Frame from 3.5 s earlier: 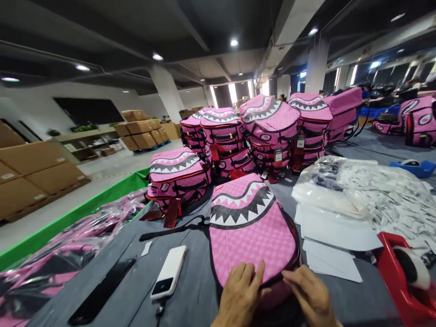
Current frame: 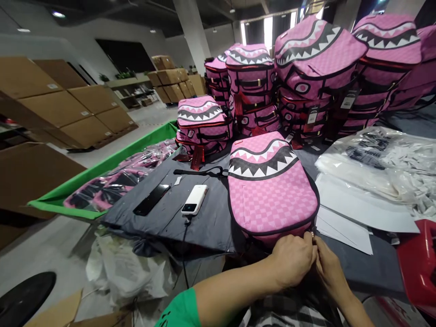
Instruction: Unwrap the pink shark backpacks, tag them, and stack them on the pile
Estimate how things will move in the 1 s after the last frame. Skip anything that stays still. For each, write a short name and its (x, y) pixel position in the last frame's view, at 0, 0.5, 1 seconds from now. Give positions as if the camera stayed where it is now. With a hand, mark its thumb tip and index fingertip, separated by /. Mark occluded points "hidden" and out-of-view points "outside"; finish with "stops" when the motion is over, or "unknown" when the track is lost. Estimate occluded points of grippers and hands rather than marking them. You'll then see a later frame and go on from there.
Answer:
left hand: (314, 248)/(306, 241) (332, 242)/(318, 227) (287, 245)/(279, 248)

